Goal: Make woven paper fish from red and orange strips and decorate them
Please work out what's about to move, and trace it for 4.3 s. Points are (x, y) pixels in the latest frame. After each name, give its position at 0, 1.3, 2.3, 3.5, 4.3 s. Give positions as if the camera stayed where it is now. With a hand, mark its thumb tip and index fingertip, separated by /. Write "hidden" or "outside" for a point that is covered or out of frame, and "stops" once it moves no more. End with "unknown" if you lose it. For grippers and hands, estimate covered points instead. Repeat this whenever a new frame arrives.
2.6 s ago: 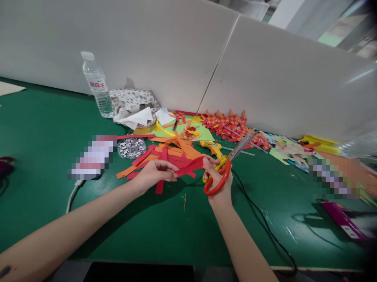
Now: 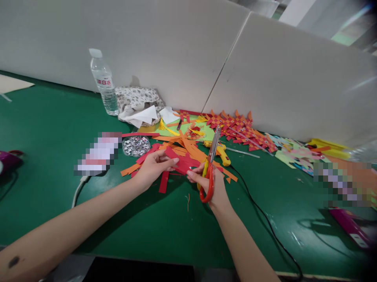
scissors with red and yellow handles: (210, 164) (207, 165) (191, 174) stops
red paper strip: (179, 161) (179, 156) (168, 147) stops
left hand: (182, 160)/(175, 159) (186, 166)/(180, 167) (178, 157)/(175, 156) stops
right hand: (189, 170)/(200, 169) (186, 173)/(197, 170) (184, 176)/(192, 169) (182, 177)/(192, 173) (181, 177)/(194, 177)

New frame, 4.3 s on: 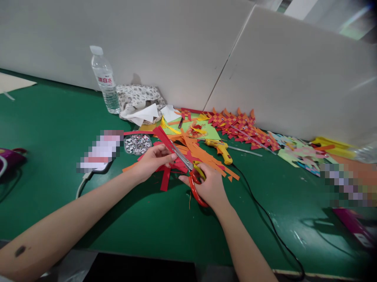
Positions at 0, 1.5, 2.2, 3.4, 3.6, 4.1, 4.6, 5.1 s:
red paper strip: (169, 145) (171, 147) (173, 150) (173, 150) (173, 151) (175, 154) stops
left hand: (179, 155)/(174, 155) (177, 150)/(172, 150) (179, 152)/(173, 154) (176, 148)/(171, 149) (177, 150)/(173, 151) (179, 152)/(175, 153) (179, 155)/(178, 154) (180, 157)/(177, 157)

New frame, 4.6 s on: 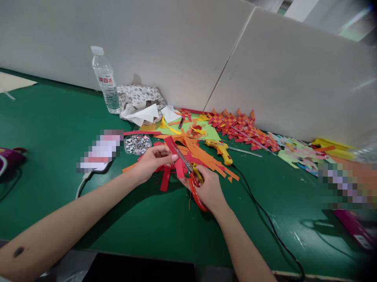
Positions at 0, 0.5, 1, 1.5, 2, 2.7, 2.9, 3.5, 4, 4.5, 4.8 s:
scissors with red and yellow handles: (192, 172) (192, 172) (191, 172) (191, 172) (191, 172) (192, 172) (192, 172) (206, 165) stops
red paper strip: (176, 157) (176, 157) (178, 160) (179, 162) (180, 164) (181, 166) (182, 168) (179, 159) (180, 160) (181, 160) (175, 152)
left hand: (179, 156)/(178, 154) (180, 157)/(176, 158) (182, 160)/(177, 162) (184, 162)/(177, 163) (186, 166)/(181, 166) (187, 168)/(181, 168) (187, 169)/(181, 170) (183, 161)/(176, 160) (180, 153)/(177, 158) (181, 155)/(178, 158) (174, 148)/(172, 150)
right hand: (184, 177)/(197, 179) (185, 177)/(197, 179) (187, 178)/(195, 178) (187, 178)/(194, 178) (189, 177)/(196, 178) (190, 178)/(196, 178) (194, 177)/(197, 179) (186, 172)/(199, 169) (187, 173)/(197, 172) (188, 172)/(197, 171) (190, 168)/(201, 169)

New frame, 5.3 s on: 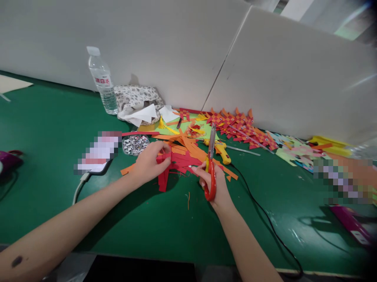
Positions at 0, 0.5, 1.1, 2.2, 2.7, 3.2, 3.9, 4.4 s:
scissors with red and yellow handles: (210, 163) (210, 162) (209, 162) (250, 166) (224, 161) (228, 161) (222, 162) (218, 163)
red paper strip: hidden hidden (176, 160) (200, 163) (188, 160) (191, 161) (187, 157) (187, 159)
left hand: (170, 157)/(171, 153) (176, 167)/(178, 164) (172, 161)/(176, 159) (175, 168)/(176, 166) (182, 168)/(184, 153) (176, 164)/(182, 161) (176, 164)/(181, 161) (180, 166)/(188, 154)
right hand: (194, 164)/(203, 167) (194, 164)/(202, 167) (193, 164)/(202, 167) (225, 156)/(235, 163) (200, 163)/(210, 162) (209, 161)/(214, 162) (213, 158)/(208, 163) (199, 163)/(205, 165)

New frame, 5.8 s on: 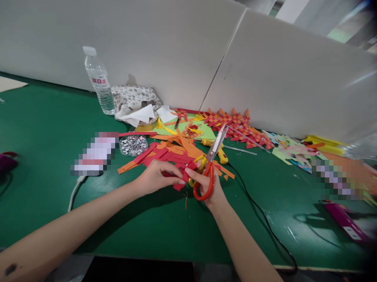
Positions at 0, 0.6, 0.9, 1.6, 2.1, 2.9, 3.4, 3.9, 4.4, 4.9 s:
scissors with red and yellow handles: (209, 163) (229, 163) (240, 164) (223, 163) (213, 162) (222, 162) (219, 163) stops
red paper strip: (188, 172) (194, 166) (199, 163) (195, 167) (190, 163) (195, 163) stops
left hand: (186, 181)/(185, 180) (182, 176)/(181, 176) (175, 164)/(178, 164) (185, 173)/(184, 171) (186, 175)/(184, 182) (180, 172)/(186, 163) (187, 174)/(184, 175) (185, 174)/(185, 173) (188, 175)/(185, 177) (188, 177)/(185, 176)
right hand: (188, 169)/(199, 165) (207, 159)/(218, 162) (216, 156)/(226, 161) (199, 162)/(211, 162) (192, 165)/(203, 163) (198, 162)/(210, 161) (194, 164)/(206, 163) stops

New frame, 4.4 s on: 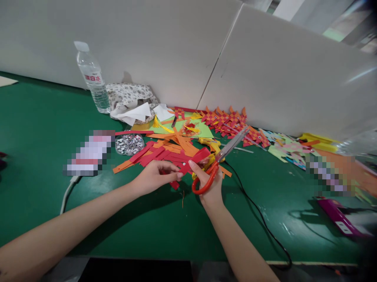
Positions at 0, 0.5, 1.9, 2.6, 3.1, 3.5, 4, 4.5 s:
scissors with red and yellow handles: (216, 162) (216, 163) (233, 163) (227, 162) (223, 162) (212, 161) (213, 160) (188, 169)
red paper strip: (193, 161) (193, 162) (194, 168) (189, 175) (187, 177) (183, 169) (185, 166) (159, 134)
left hand: (184, 174)/(182, 176) (184, 175)/(182, 174) (183, 177)/(182, 181) (183, 175)/(182, 178) (185, 182)/(183, 183) (185, 177)/(181, 175) (184, 180)/(180, 178) (170, 149)/(165, 150)
right hand: (193, 160)/(202, 161) (192, 162)/(203, 162) (209, 155)/(218, 160) (204, 156)/(214, 161) (200, 158)/(210, 160) (190, 162)/(201, 162) (190, 161)/(202, 162) (177, 173)/(187, 166)

